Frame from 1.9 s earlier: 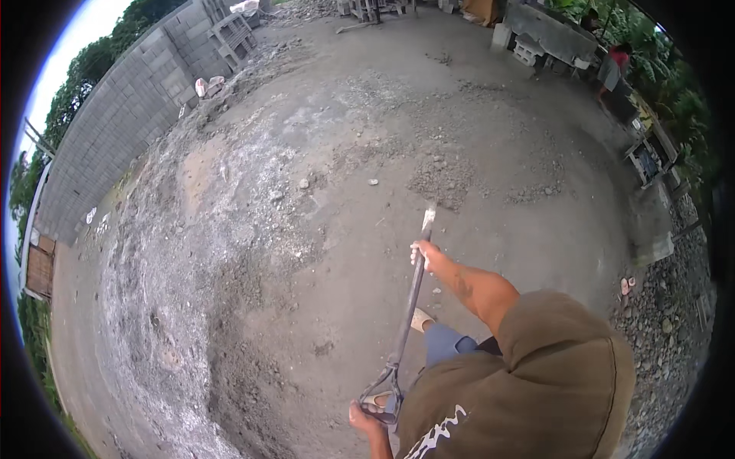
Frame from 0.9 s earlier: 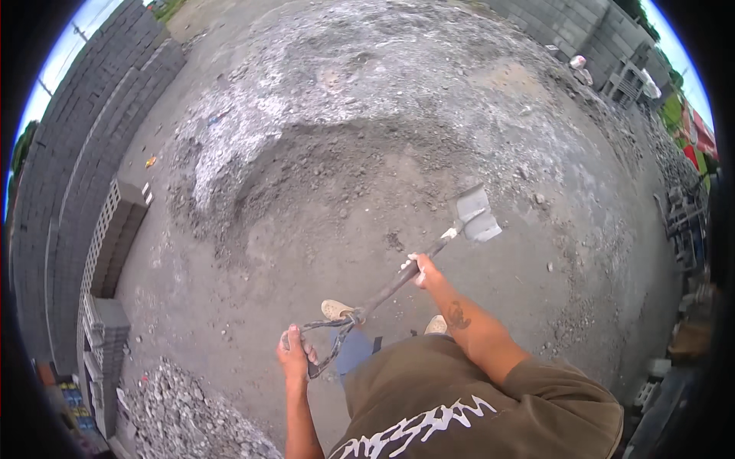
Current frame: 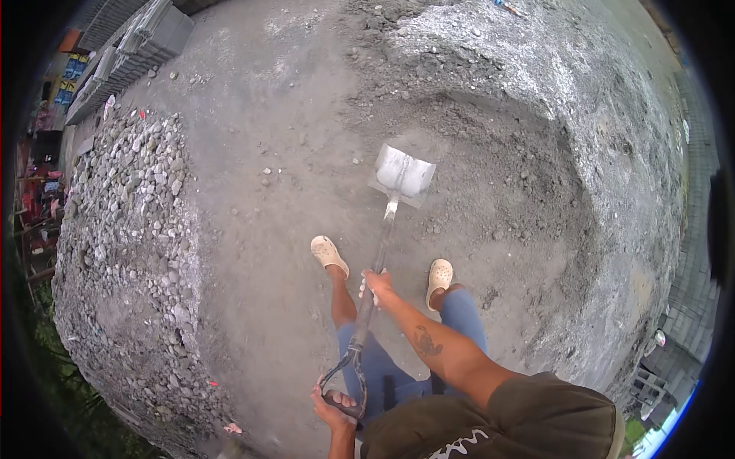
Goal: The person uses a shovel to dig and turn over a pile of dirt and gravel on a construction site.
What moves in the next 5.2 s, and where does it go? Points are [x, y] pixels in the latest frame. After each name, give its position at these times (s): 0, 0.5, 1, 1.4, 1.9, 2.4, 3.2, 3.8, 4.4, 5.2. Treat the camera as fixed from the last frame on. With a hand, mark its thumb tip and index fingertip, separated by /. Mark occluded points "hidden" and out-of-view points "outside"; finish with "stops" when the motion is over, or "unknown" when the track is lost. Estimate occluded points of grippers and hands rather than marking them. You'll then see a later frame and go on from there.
metal shovel with D-handle: [376, 270] [350, 163] [368, 171] [362, 161] [357, 158] [331, 164] [298, 273] outside outside [419, 454]
left hand: [312, 389]/[323, 378] [289, 231]/[303, 228] [327, 258]/[334, 259] [312, 246]/[318, 248] [307, 237]/[310, 240] [259, 230]/[265, 237] [178, 248]/[181, 263] [410, 443]/[399, 444] outside outside/[369, 453]
right hand: [362, 270]/[366, 274] [352, 163]/[353, 169] [354, 183]/[356, 186] [350, 169]/[350, 175] [348, 158]/[351, 165] [337, 144]/[340, 147] [298, 251]/[299, 253] outside outside [457, 434]/[457, 434]

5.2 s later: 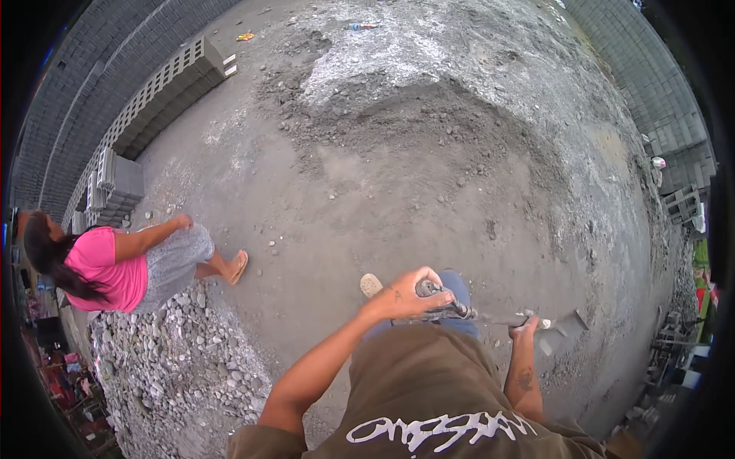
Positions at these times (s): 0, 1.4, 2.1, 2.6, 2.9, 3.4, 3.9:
metal shovel with D-handle: [500, 319] [323, 112] [321, 118] [318, 127] [317, 108] [315, 118] [340, 135]
left hand: [449, 297]/[437, 286] [292, 131]/[289, 135] [296, 135]/[289, 140] [291, 165]/[285, 166] [291, 120]/[286, 125] [287, 139]/[289, 142] [302, 198]/[313, 195]
right hand: [527, 311]/[526, 312] [320, 123]/[320, 125] [321, 123]/[319, 126] [313, 133]/[313, 136] [317, 116]/[317, 119] [314, 126]/[316, 133] [336, 127]/[336, 131]

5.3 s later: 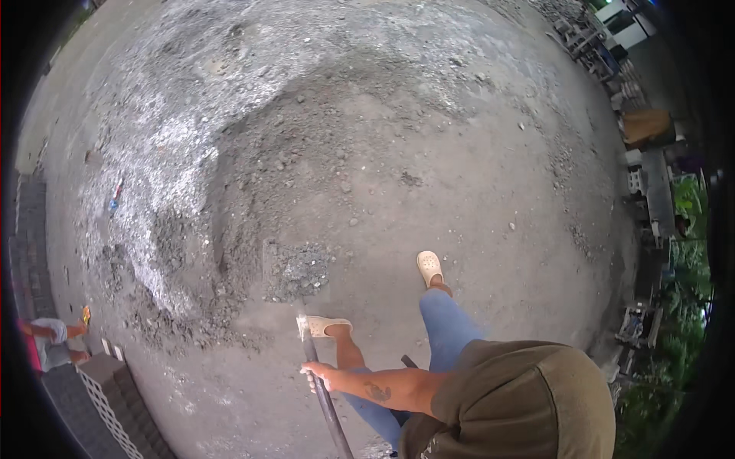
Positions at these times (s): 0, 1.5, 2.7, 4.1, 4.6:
metal shovel with D-handle: [318, 379] [408, 268] [231, 329] [221, 306] [201, 162]
left hand: outside [403, 404]/[388, 408] [263, 439]/[272, 431] [255, 430]/[265, 426] [213, 269]/[223, 263]
right hand: [299, 370]/[305, 372] [388, 210]/[400, 216] [224, 320]/[227, 318] [208, 281]/[212, 284] [198, 113]/[199, 112]

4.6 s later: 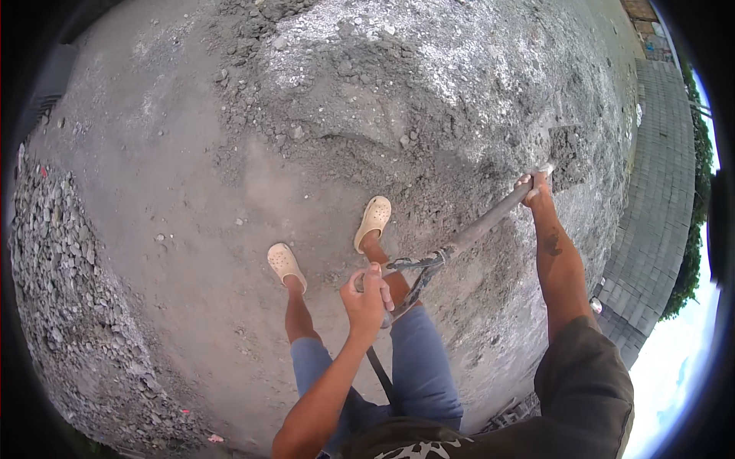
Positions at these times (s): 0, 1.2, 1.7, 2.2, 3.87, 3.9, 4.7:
metal shovel with D-handle: [494, 216] [332, 175] [157, 248] [359, 165] [162, 309] [154, 303] [405, 273]
left hand: [374, 264]/[382, 281] [103, 292]/[120, 310] unknown
right hand: [527, 168]/[529, 174] [347, 137]/[349, 145] [149, 200]/[155, 215] [363, 130]/[364, 137] [161, 279]/[165, 290] [138, 289]/[140, 300] [417, 208]/[415, 221]

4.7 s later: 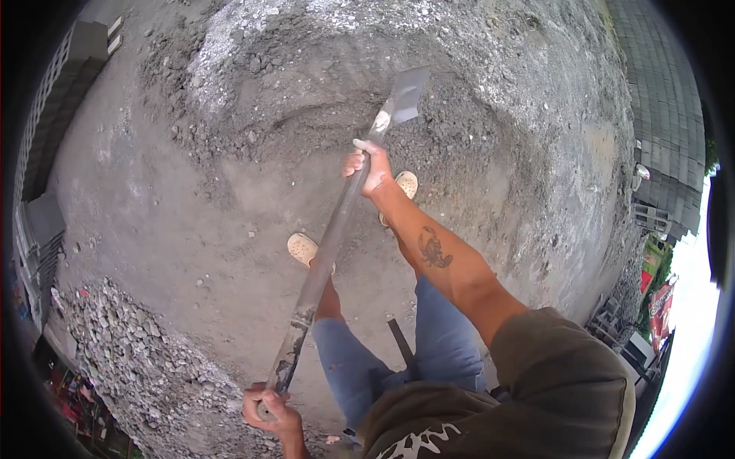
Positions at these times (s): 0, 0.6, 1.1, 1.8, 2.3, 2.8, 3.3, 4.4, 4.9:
metal shovel with D-handle: [346, 207] [311, 157] [314, 229] [349, 163] [331, 239] [313, 224] [358, 217] [381, 383] [500, 443]
left hand: [265, 392]/[270, 398] [153, 282]/[169, 300] [242, 403]/[241, 401] [233, 272]/[242, 289] [258, 377]/[267, 382] [214, 320]/[224, 328] [267, 281]/[276, 292] [334, 418]/[331, 422] [496, 447]/[488, 446]
right hand: [357, 140]/[364, 153] [310, 128]/[316, 133] [335, 159]/[342, 170] [353, 125]/[358, 130] [339, 183]/[345, 192] [314, 203]/[315, 206] [370, 182]/[374, 184] [372, 365]/[366, 363] [503, 432]/[501, 431]

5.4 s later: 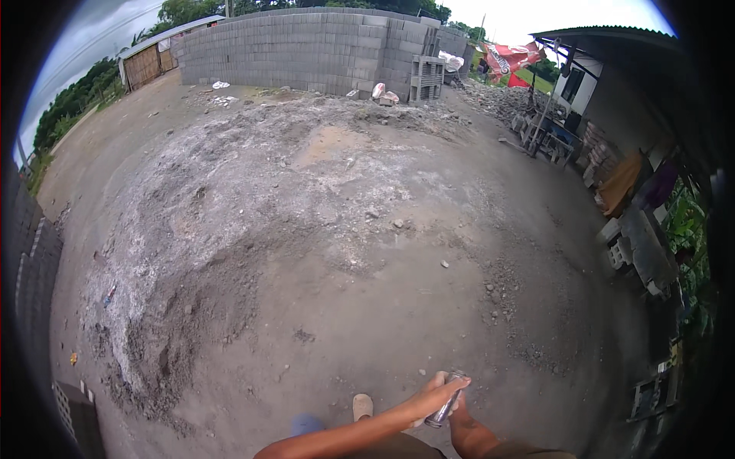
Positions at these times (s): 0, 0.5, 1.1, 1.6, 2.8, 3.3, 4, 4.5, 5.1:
metal shovel with D-handle: [448, 396] [270, 356] [220, 389] [232, 354] [223, 419] [353, 396] [509, 375] [313, 319] [253, 366]
left hand: [465, 380]/[456, 387] [182, 405]/[190, 412] outside [228, 422]/[234, 420] outside [255, 458]/outside [524, 349]/[526, 356] [225, 403]/[242, 407] [276, 452]/[286, 448]
right hand: [449, 385]/[444, 387] [299, 326]/[297, 337] [218, 375]/[221, 375] [230, 348]/[231, 347] [218, 402]/[219, 404] [357, 374]/[359, 376] [504, 368]/[495, 371] [315, 294]/[316, 297] [245, 355]/[249, 355]

